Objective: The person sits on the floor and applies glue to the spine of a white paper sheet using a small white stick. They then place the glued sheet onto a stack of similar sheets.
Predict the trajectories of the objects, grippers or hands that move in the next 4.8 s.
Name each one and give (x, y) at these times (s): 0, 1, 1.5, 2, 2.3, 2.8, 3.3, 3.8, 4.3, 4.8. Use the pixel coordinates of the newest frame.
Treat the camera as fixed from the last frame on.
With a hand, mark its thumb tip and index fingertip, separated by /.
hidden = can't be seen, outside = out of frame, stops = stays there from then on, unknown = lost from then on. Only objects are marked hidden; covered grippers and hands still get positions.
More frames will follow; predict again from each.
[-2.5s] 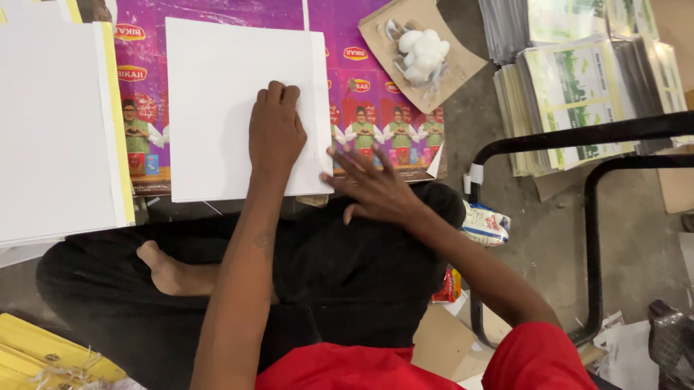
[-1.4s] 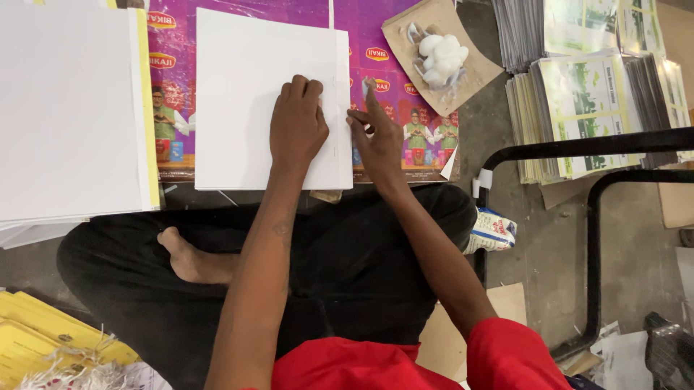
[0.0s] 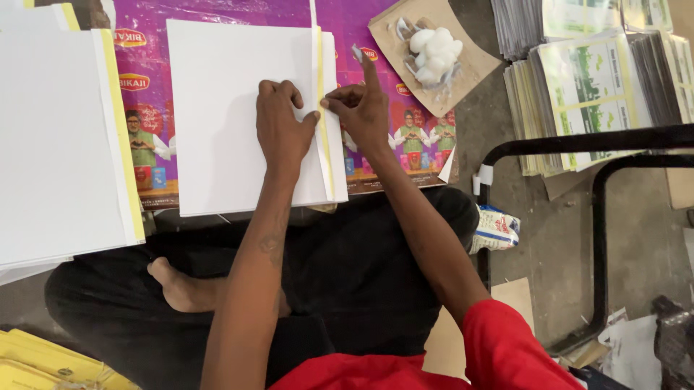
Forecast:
white paper sheet with yellow edge strip: (249, 117) (243, 127) (269, 93) (250, 84) (242, 92) (267, 99) (290, 97) (250, 109) (255, 104) (240, 95)
left hand: (317, 116)/(296, 107) (315, 120)/(300, 113) (297, 127)/(284, 122) (262, 131)/(266, 120) (265, 136)/(269, 124) (262, 119)/(262, 108) unknown
right hand: (324, 100)/(359, 48) (336, 157)/(345, 117) (346, 207)/(342, 185) (326, 148)/(314, 115) (300, 48)/outside (352, 152)/(366, 120) (345, 191)/(362, 168) (353, 163)/(374, 137) (330, 166)/(341, 133) (336, 163)/(356, 128)

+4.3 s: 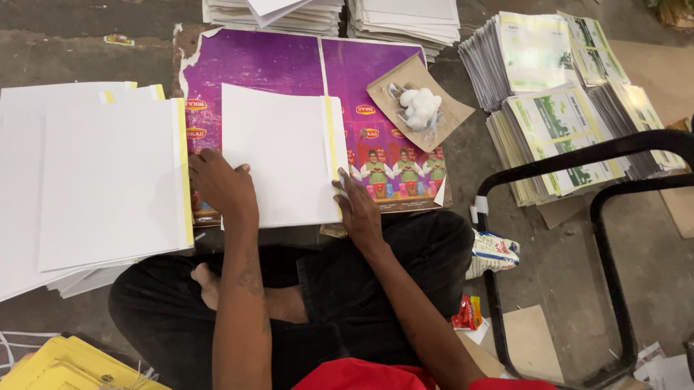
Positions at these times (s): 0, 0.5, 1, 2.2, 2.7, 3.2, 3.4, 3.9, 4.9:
white paper sheet with yellow edge strip: (278, 157) (267, 151) (100, 173) (117, 185) stops
left hand: (245, 166)/(215, 162) (225, 163)/(203, 154) (43, 180)/(28, 174) (304, 152)/(309, 139) (305, 148)/(310, 133) (303, 151)/(307, 138) (303, 152)/(307, 135) (299, 154)/(304, 135) (294, 155)/(300, 139)
right hand: (337, 197)/(343, 169) (341, 196)/(355, 166) (336, 198)/(346, 161) (439, 135)/(436, 111) (439, 122)/(431, 113) (350, 123)/(345, 108) (337, 105)/(331, 92) (346, 142)/(331, 132) (342, 159)/(325, 144)

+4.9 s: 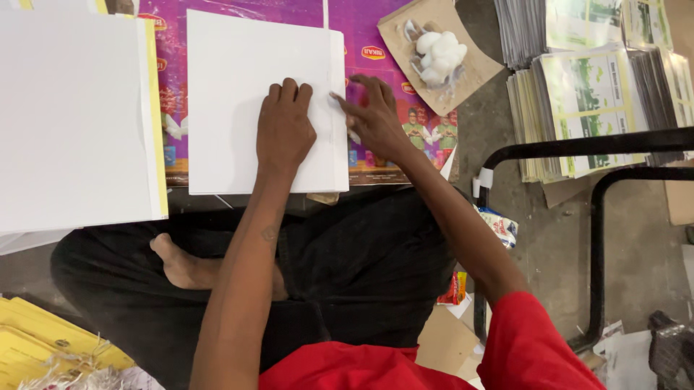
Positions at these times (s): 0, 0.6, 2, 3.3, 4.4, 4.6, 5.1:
left hand: (296, 113)/(304, 93) (298, 114)/(304, 93) (295, 116)/(304, 96) (297, 111)/(304, 88) (335, 117)/(315, 100) (335, 122)/(313, 105) (328, 121)/(321, 95)
right hand: (352, 122)/(333, 101) (362, 111)/(383, 69) (351, 103)/(361, 78) (344, 56)/(374, 18) (350, 132)/(390, 92) (342, 115)/(373, 69) (332, 43)/outside

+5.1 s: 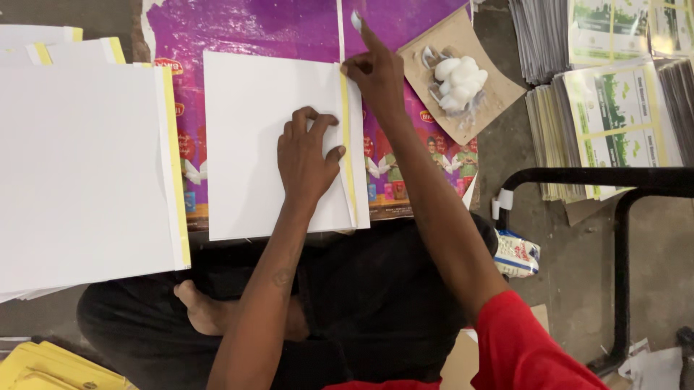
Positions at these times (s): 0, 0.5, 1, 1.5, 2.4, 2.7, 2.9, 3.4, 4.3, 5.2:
white paper sheet with yellow edge strip: (279, 145) (277, 142) (278, 145) (286, 147) (286, 159) (267, 155) (229, 154) (92, 188) (106, 183) (106, 183)
left hand: (341, 151)/(333, 126) (334, 151)/(336, 124) (326, 141)/(338, 117) (322, 148)/(335, 121) (250, 177)/(203, 167) (238, 170)/(196, 157) (188, 173)/(145, 151) (88, 200)/(42, 179) (320, 155)/(330, 133) (319, 156)/(326, 141)
right hand: (343, 68)/(361, 16) (348, 164)/(358, 119) (358, 225)/(351, 199) (349, 117)/(366, 69) (398, 199)/(426, 173) (405, 199)/(436, 173) (405, 202)/(439, 177) (401, 192)/(416, 157) (372, 111)/(356, 90) (378, 225)/(376, 197)

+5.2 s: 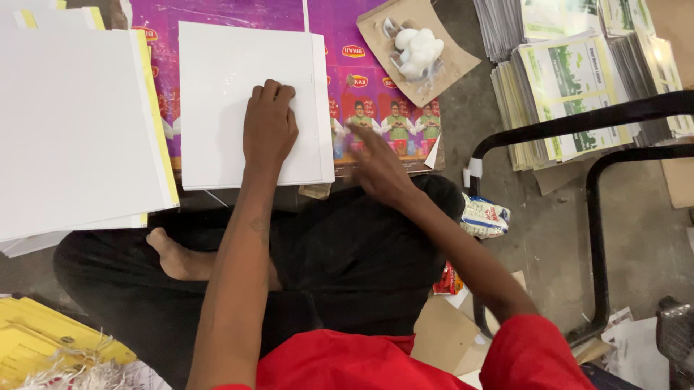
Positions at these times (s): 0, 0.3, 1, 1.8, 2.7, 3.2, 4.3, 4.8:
left hand: (285, 108)/(291, 93) (297, 101)/(292, 92) (299, 104)/(291, 95) (311, 110)/(287, 98) (307, 109)/(305, 88) (303, 109)/(304, 89) (296, 101)/(297, 83) (295, 110)/(305, 91)
right hand: (347, 176)/(341, 145) (333, 126)/(353, 87) (326, 118)/(354, 81) (323, 117)/(356, 71) (309, 52)/(318, 5) (310, 167)/(318, 119) (341, 58)/(361, 22) (332, 119)/(354, 91)

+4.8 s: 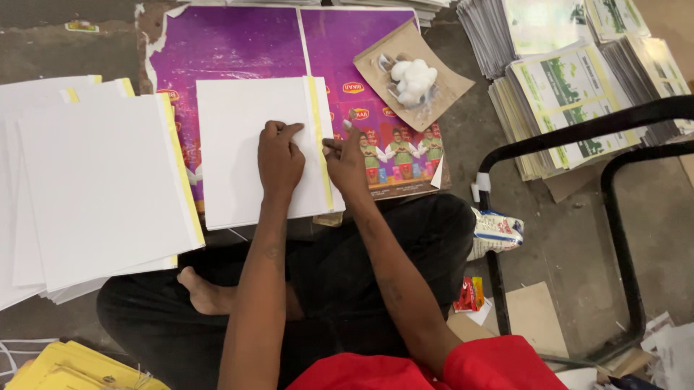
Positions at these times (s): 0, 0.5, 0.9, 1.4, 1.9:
white paper sheet with yellow edge strip: (264, 149) (263, 151) (262, 149) (218, 133) hidden
left hand: (291, 144)/(299, 126) (287, 139)/(280, 120) (232, 154)/(198, 153) (171, 141)/(145, 119) unknown
right hand: (326, 149)/(345, 121) (321, 168)/(337, 130) (342, 160)/(356, 131) (349, 157)/(370, 132) (387, 134)/(394, 104)

